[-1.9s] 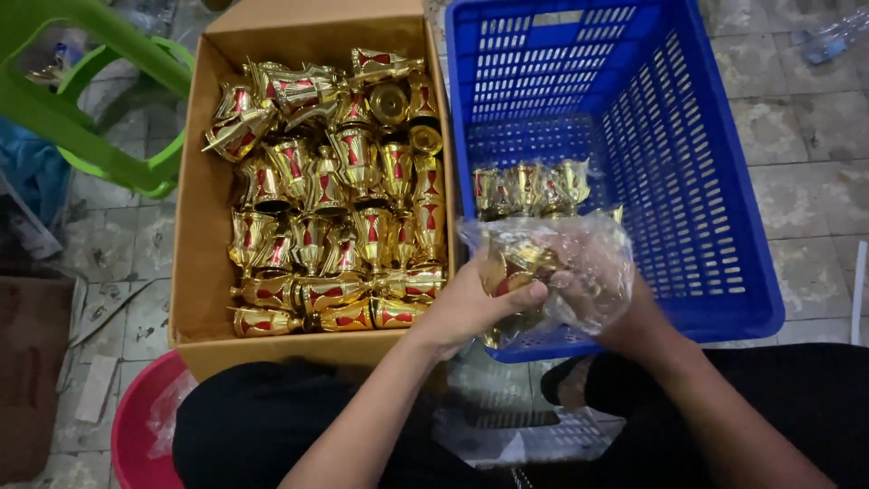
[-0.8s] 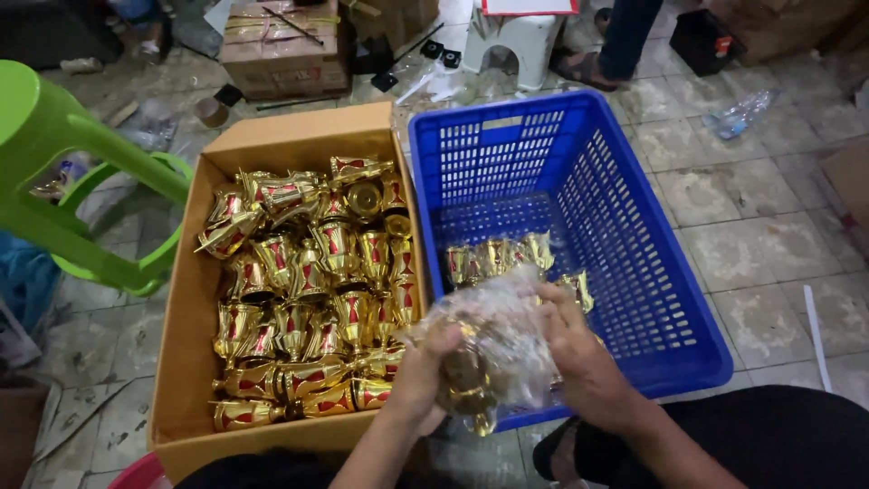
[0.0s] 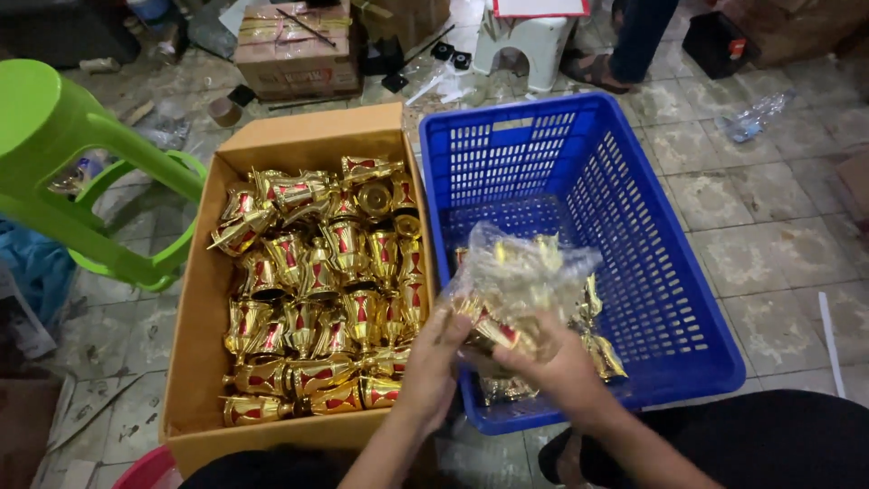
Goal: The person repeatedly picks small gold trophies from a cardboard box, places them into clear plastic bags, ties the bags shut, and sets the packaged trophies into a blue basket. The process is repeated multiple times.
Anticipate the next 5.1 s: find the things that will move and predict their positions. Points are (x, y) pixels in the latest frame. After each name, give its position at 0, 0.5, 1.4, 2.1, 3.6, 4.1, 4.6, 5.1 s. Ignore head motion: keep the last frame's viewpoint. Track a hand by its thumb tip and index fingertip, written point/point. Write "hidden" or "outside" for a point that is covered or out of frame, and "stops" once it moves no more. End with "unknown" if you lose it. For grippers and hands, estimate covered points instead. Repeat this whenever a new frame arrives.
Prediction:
gold trophy with red accents: (494, 331) (504, 371) (500, 388) (511, 358) (542, 410) (519, 384) (504, 380) (508, 380)
clear plastic bag: (516, 291) (511, 330) (479, 357) (520, 327) (559, 373) (506, 338) (504, 351) (509, 366)
left hand: (465, 316)/(471, 286) (488, 314)/(474, 301) (339, 269)/(375, 253) (516, 367)/(494, 336) (535, 380)/(537, 378) (505, 328)/(511, 335) (448, 289)/(476, 296) (475, 303)/(490, 325)
right hand: (498, 359)/(509, 323) (514, 397)/(526, 366) (515, 417)/(496, 354) (516, 395)/(520, 354) (575, 299)/(574, 294) (533, 328)/(527, 346) (543, 308)/(517, 304) (551, 321)/(533, 322)

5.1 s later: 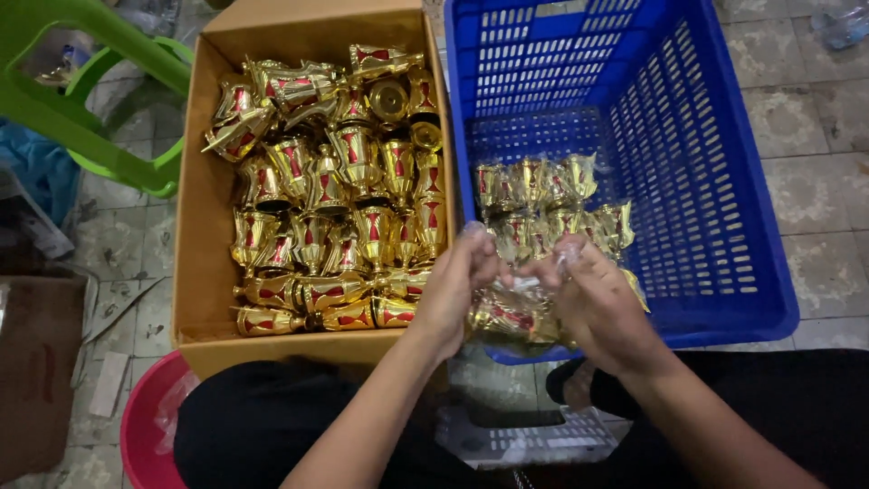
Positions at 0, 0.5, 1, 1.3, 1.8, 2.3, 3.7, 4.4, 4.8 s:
gold trophy with red accents: (513, 316) (517, 324) (519, 326) (515, 336) (516, 347) (507, 347) (464, 329) (484, 315) (508, 293)
clear plastic bag: (515, 302) (518, 308) (521, 313) (515, 323) (517, 336) (508, 337) (468, 320) (484, 307) (505, 286)
left hand: (478, 233)/(494, 257) (490, 257)/(509, 268) (533, 290)/(535, 255) (528, 298)/(526, 283) (526, 306)/(491, 304) (527, 323)/(488, 316) (478, 284)/(468, 288) (467, 273)/(462, 279) (444, 253)/(438, 262)
right hand: (565, 253)/(544, 253) (536, 274)/(527, 259) (537, 274)/(530, 249) (531, 289)/(542, 253) (516, 310)/(512, 297) (517, 288)/(523, 292) (484, 301)/(482, 256) (489, 273)/(481, 264) (518, 245)/(516, 244)

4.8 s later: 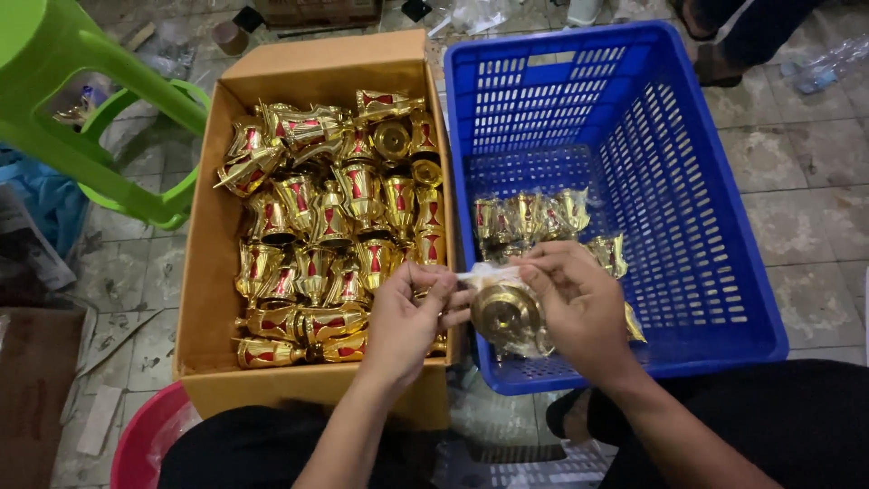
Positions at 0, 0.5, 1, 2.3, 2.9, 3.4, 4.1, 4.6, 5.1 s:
gold trophy with red accents: (508, 316) (476, 322) (508, 330) (504, 311) (501, 310) (506, 312) (503, 308) (492, 319) (495, 312)
clear plastic bag: (505, 310) (476, 322) (508, 330) (504, 311) (501, 310) (506, 312) (503, 308) (494, 316) (495, 312)
left hand: (448, 278)/(442, 287) (456, 285)/(452, 290) (474, 312)/(469, 302) (465, 298)/(483, 298) (461, 292)/(469, 301) (470, 293)/(477, 299) (468, 289)/(478, 308) (457, 279)/(478, 298) (477, 274)/(475, 294)
right hand: (517, 271)/(516, 270) (478, 361)/(481, 294) (483, 371)/(484, 314) (479, 349)/(499, 284) (474, 351)/(486, 291) (478, 337)/(497, 285) (483, 341)/(496, 309) (477, 335)/(493, 261) (487, 317)/(514, 266)

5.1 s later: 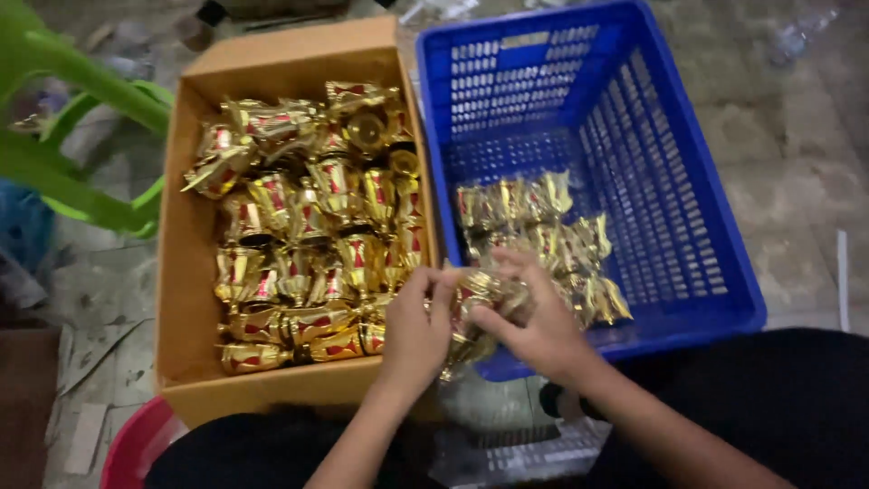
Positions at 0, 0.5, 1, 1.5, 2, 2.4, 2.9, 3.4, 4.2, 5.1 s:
gold trophy with red accents: (475, 312) (518, 309) (462, 415) (515, 211) (561, 110) (556, 118) (555, 142) (554, 148) (552, 125) (552, 125)
clear plastic bag: (475, 312) (518, 309) (459, 418) (510, 211) (559, 108) (555, 115) (555, 140) (554, 148) (552, 125) (552, 125)
left hand: (455, 276)/(454, 296) (470, 297)/(447, 285) (484, 331)/(462, 298) (457, 293)/(446, 268) (482, 324)/(476, 290) (473, 317)/(475, 291) (475, 315)/(478, 296) (474, 317)/(477, 295) (478, 318)/(481, 297) (486, 305)/(485, 285)
right hand: (467, 318)/(491, 266) (471, 341)/(486, 286) (483, 401)/(468, 349) (535, 251)/(546, 210) (564, 155)/(584, 141) (570, 153)/(573, 146) (567, 194)/(574, 179) (546, 207)/(570, 190) (524, 199)/(512, 167) (490, 187)/(490, 175)

